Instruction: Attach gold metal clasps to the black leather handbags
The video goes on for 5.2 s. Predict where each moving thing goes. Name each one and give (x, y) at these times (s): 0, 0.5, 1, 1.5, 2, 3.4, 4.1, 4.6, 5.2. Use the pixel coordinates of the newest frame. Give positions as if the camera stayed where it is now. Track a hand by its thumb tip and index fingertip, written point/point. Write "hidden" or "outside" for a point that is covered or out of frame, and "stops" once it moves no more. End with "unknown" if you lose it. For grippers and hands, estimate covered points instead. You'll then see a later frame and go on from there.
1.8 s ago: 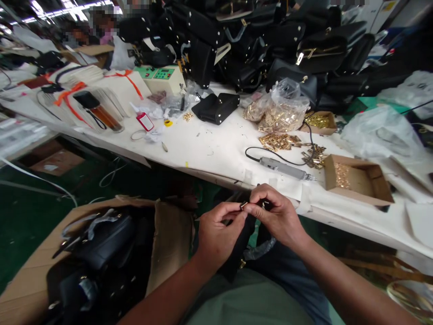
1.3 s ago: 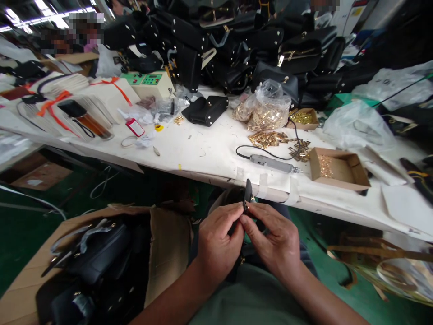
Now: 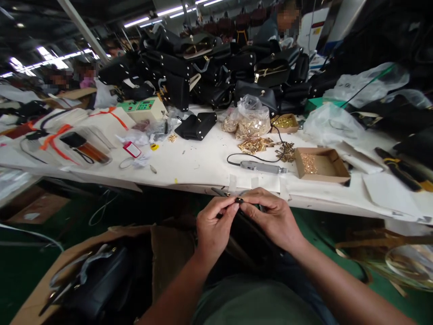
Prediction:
black leather handbag: (247, 240) (240, 217) (248, 254) (242, 227) (240, 217) (239, 222) (239, 226) (241, 223) (245, 232)
gold metal clasp: (239, 200) (234, 169) (245, 202) (242, 197) (242, 194) (240, 199) (239, 200) (241, 194) (245, 211)
left hand: (237, 206)/(238, 200) (229, 182)/(233, 165) (243, 211)/(247, 203) (239, 202)/(241, 199) (239, 198)/(242, 193) (236, 202)/(242, 200) (235, 203)/(239, 201) (237, 197)/(243, 196) (243, 212)/(248, 215)
right hand: (243, 207)/(237, 202) (238, 168)/(236, 175) (249, 214)/(243, 213) (247, 203)/(245, 199) (246, 197)/(245, 195) (245, 202)/(244, 205) (246, 202)/(243, 207) (246, 197)/(244, 202) (250, 213)/(249, 219)

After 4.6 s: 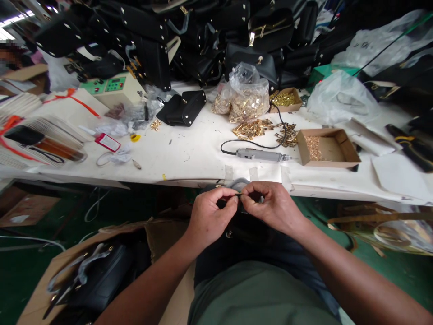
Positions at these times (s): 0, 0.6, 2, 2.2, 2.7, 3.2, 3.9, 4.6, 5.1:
black leather handbag: (241, 231) (245, 236) (245, 226) (244, 228) (247, 210) (246, 207) (245, 204) stops
gold metal clasp: (239, 194) (244, 212) (244, 185) (245, 184) (245, 175) stops
left hand: (234, 199)/(241, 197) (242, 213)/(248, 216) (236, 202)/(239, 200) (236, 204)/(234, 207) (241, 187)/(237, 182) (246, 179)/(247, 175) (245, 179)/(246, 176) stops
right hand: (245, 199)/(243, 204) (250, 213)/(249, 220) (247, 184)/(250, 190) (247, 180)/(250, 185) (247, 171)/(249, 175) (247, 172)/(249, 174) (247, 171)/(251, 173) (248, 170)/(250, 171) (250, 177)/(250, 172)

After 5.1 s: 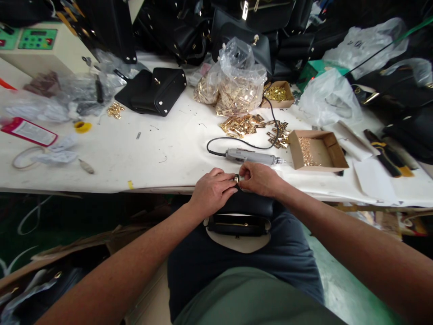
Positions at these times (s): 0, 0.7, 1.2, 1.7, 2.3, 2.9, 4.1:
right hand: (242, 184)/(242, 178) (241, 184)/(241, 179) (240, 183)/(240, 184) (240, 183)/(238, 186) (264, 190)/(258, 189) (239, 183)/(235, 183) (240, 175)/(241, 178)

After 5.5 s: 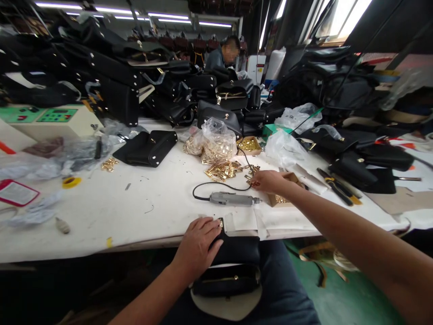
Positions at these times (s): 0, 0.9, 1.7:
small gold backing plate: hidden (254, 182) (231, 208)
right hand: (255, 185)/(252, 183) (257, 184)/(256, 183) (233, 210)/(231, 209)

